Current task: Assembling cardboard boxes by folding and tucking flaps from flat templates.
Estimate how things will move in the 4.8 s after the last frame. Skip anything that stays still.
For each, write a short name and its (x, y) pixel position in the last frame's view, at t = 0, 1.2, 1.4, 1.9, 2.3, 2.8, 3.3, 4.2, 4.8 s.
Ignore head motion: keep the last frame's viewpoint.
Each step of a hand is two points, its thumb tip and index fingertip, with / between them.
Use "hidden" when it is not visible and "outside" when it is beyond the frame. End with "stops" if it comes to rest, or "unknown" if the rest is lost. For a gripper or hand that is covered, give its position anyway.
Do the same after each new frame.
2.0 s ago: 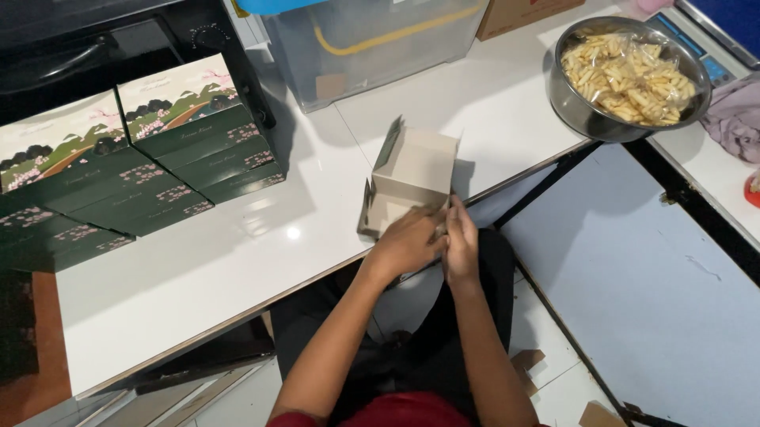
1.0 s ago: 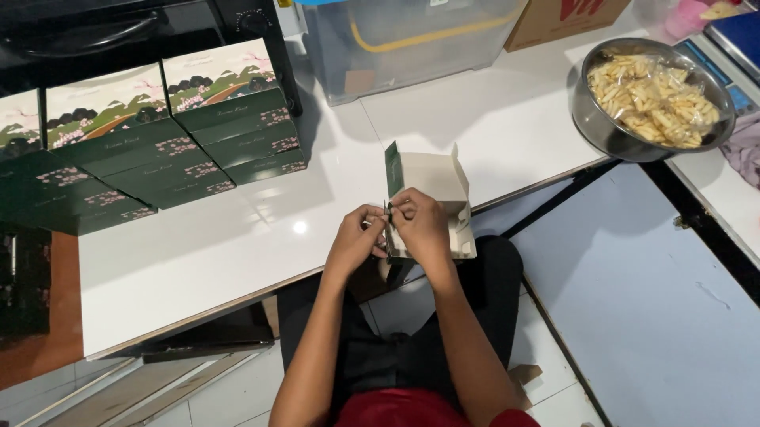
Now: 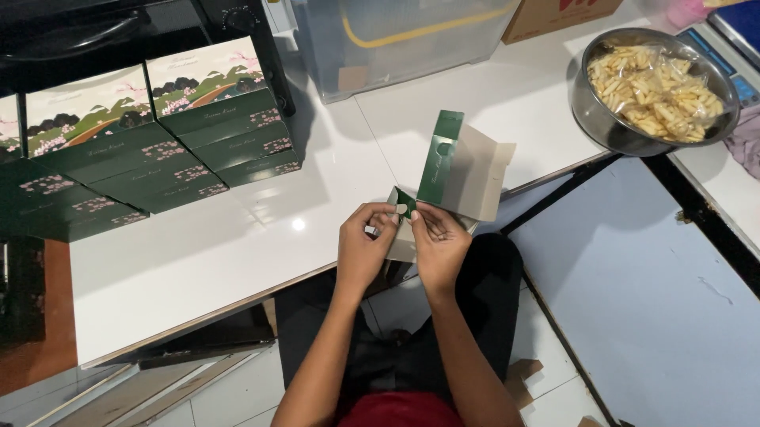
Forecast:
green printed cardboard box: (449, 190) (444, 195) (441, 198) (427, 203) (420, 201) (414, 187) (418, 190) (420, 195) (438, 213)
left hand: (396, 215)/(396, 211) (400, 213)/(400, 210) (403, 217)/(402, 215) (384, 206)/(382, 189) (378, 213)/(377, 160) (392, 177)/(358, 125) (376, 199)/(368, 165) (385, 200)/(383, 191) (401, 218)/(389, 200)
right hand: (414, 213)/(417, 202) (411, 214)/(414, 205) (407, 217)/(412, 209) (380, 233)/(380, 209) (468, 182)/(493, 164) (449, 167)/(461, 120) (383, 178)/(390, 160) (401, 194)/(400, 192) (396, 203)/(399, 203)

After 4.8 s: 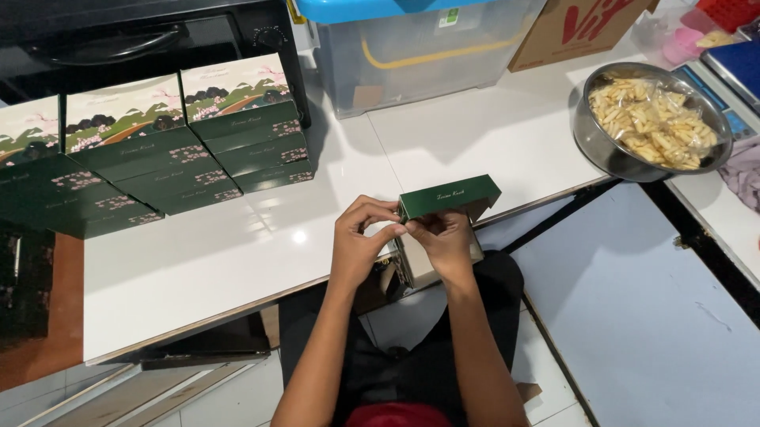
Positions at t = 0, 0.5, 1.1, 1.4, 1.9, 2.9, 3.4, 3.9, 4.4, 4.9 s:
green printed cardboard box: (444, 225) (415, 208) (417, 224) (397, 234) (400, 234) (403, 239) (403, 229) (407, 209) (419, 231) (428, 255)
left hand: (409, 228)/(398, 211) (393, 205)/(380, 174) (402, 222)/(390, 206) (432, 224)/(439, 216) (435, 228)/(442, 216) (442, 241)/(447, 222) (446, 246)/(445, 214) (371, 209)/(349, 177) (346, 246)/(357, 193) (379, 237)/(386, 206)
right hand: (404, 215)/(406, 215) (436, 225)/(443, 210) (446, 210)/(456, 198) (431, 225)/(459, 210) (461, 234)/(445, 233) (443, 237)/(464, 212) (434, 237)/(451, 201) (443, 204)/(451, 180) (448, 234)/(458, 185) (432, 227)/(428, 207)

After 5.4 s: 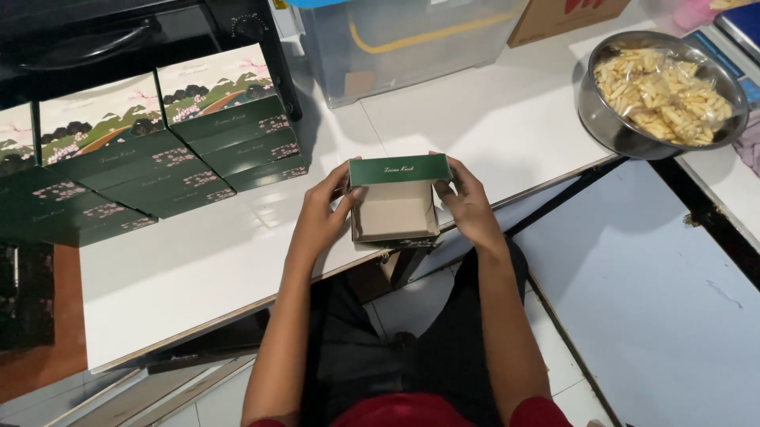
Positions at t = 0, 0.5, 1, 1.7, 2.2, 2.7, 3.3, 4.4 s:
green printed cardboard box: (397, 202) (392, 200) (392, 218) (382, 214) (392, 215) (390, 217) (355, 224) (96, 264)
left hand: (362, 194)/(359, 157) (343, 186)/(346, 167) (347, 257)/(347, 193) (354, 216)/(356, 187) (380, 275)/(342, 181) (385, 247)/(357, 200) (338, 268)/(309, 225) (154, 277)/(107, 264)
right hand: (438, 185)/(435, 150) (434, 198)/(435, 169) (446, 237)/(441, 184) (425, 214)/(447, 166) (447, 191)/(424, 169) (419, 205)/(424, 178) (385, 253)/(386, 223) (357, 293)/(345, 278)

